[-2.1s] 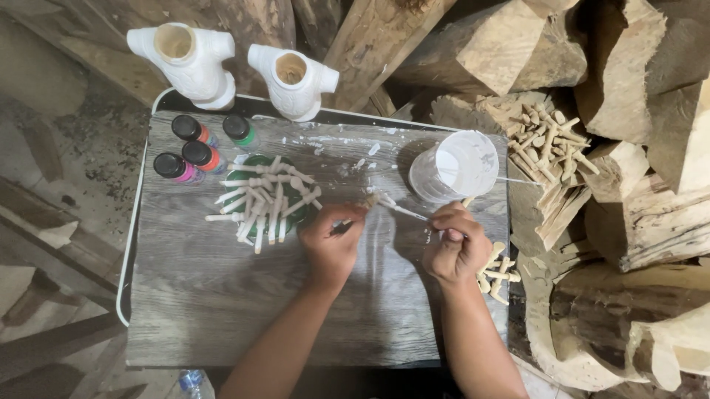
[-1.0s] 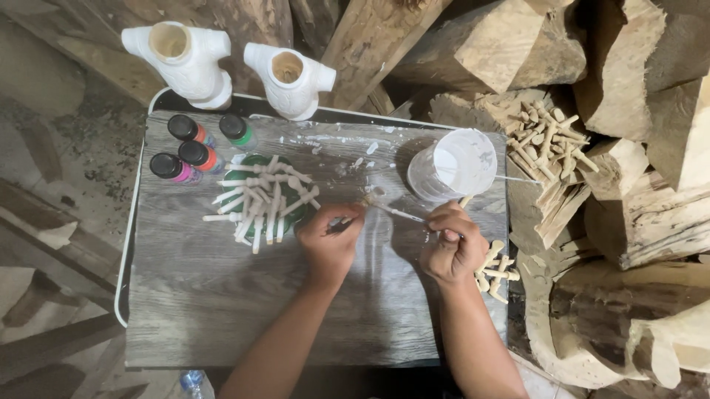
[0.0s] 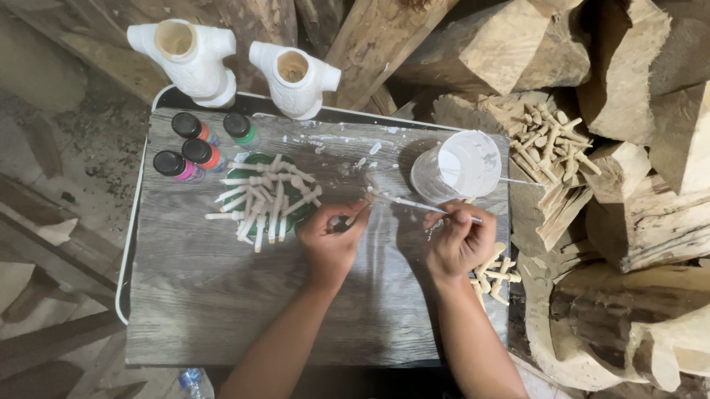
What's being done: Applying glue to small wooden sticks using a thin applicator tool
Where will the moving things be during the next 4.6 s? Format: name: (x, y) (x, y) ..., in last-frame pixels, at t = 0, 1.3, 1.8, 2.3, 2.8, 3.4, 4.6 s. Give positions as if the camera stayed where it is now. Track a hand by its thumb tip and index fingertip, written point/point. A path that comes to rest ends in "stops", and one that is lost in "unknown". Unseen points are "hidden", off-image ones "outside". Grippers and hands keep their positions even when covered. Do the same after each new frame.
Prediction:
thin white applicator brush: (433, 208) (431, 202) (392, 207) (388, 217) (403, 216) (412, 204) (412, 198)
small carved wooden stick: (363, 203) (360, 201) (359, 195) (357, 194) (359, 195) (367, 185) (364, 184)
left hand: (370, 204)/(359, 211) (363, 206)/(354, 210) (364, 197)/(353, 201) (360, 198)/(351, 197) (365, 199)/(356, 201) (372, 192)/(362, 192) (369, 188)/(360, 187)
right hand: (469, 216)/(452, 213) (478, 210)/(458, 206) (416, 198)/(428, 190) (409, 205)/(397, 202) (426, 207)/(415, 204) (438, 196)/(425, 195) (435, 191)/(423, 192)

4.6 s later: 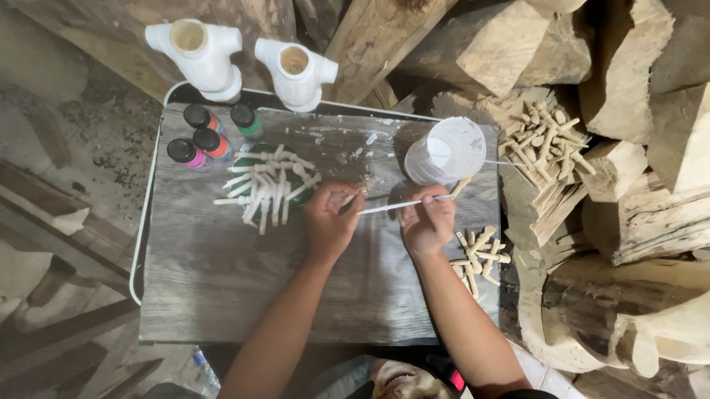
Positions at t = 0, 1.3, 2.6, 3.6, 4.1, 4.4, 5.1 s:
thin white applicator brush: (406, 204) (538, 175) (459, 214) (413, 208) (418, 208) (416, 208) (411, 214)
small carved wooden stick: (361, 191) (358, 189) (356, 205) stops
left hand: (365, 194)/(357, 193) (358, 198)/(352, 197) (358, 214)/(349, 213) (354, 208)/(346, 204) stops
right hand: (428, 198)/(417, 197) (577, 186)/(563, 180) (505, 223)/(481, 217) (447, 216)/(435, 213) (453, 215)/(440, 212) (449, 216)/(437, 212) (441, 220)/(427, 217)

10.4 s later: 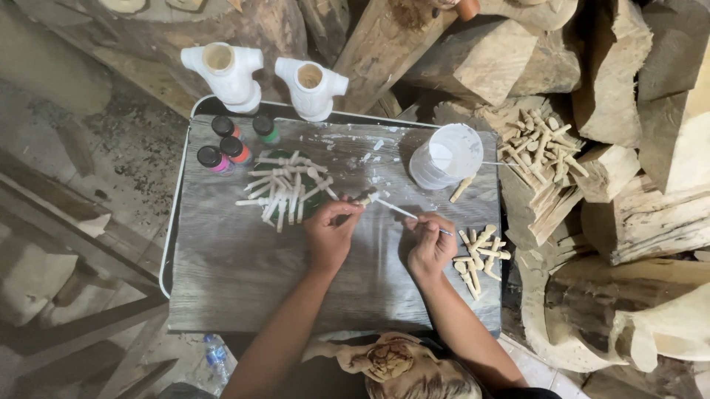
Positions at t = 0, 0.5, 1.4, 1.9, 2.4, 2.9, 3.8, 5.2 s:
left hand: (362, 208)/(358, 208) (363, 210)/(360, 212) (364, 209)/(365, 215) (365, 213)/(370, 220) (366, 211)/(367, 217) (362, 207)/(358, 211) (368, 211)/(356, 211) (359, 205)/(345, 205)
right hand: (434, 222)/(419, 219) (446, 228)/(430, 226) (444, 228)/(427, 224) (456, 225)/(439, 223) (449, 226)/(431, 221) (449, 228)/(432, 225) (451, 227)/(434, 224) (445, 225)/(428, 222)

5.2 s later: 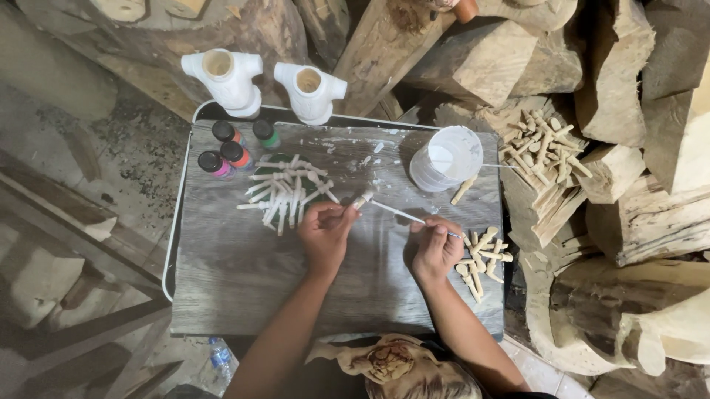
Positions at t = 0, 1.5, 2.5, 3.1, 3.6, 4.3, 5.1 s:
thin white applicator brush: (415, 218) (422, 215) (416, 220) (425, 217) (426, 211) (424, 202) (409, 198)
small carved wooden stick: (358, 203) (363, 201) (366, 202) (368, 199) (384, 174) (378, 178) (369, 178)
left hand: (357, 208)/(344, 208) (356, 206)/(344, 207) (360, 208)/(347, 210) (363, 205)/(350, 206) (381, 178)/(367, 177) (369, 187)/(357, 185) (366, 182)/(352, 180)
right hand: (444, 227)/(427, 224) (446, 228)/(431, 222) (437, 237)/(422, 228) (449, 235)/(432, 226) (461, 230)/(445, 221) (443, 217)/(431, 207) (422, 214)/(413, 203)

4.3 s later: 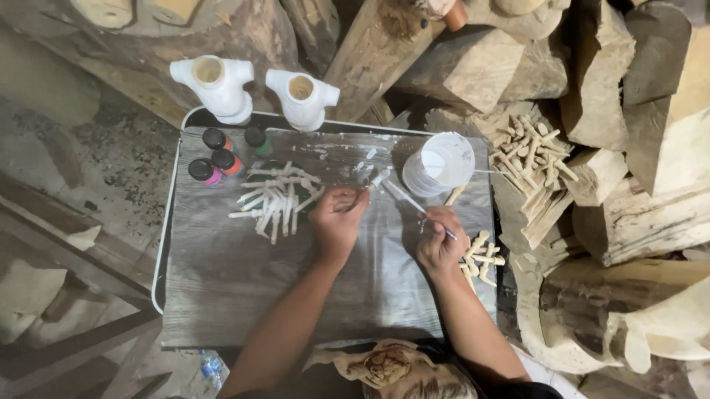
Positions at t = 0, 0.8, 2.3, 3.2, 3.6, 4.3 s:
thin white applicator brush: (420, 208) (406, 204) (405, 210) (417, 202) (421, 196) (433, 194)
right hand: (440, 223)/(428, 213) (419, 220)/(409, 209) (409, 226)/(403, 214) (431, 216)/(418, 206) (448, 210)/(431, 206) (464, 202)/(449, 201)

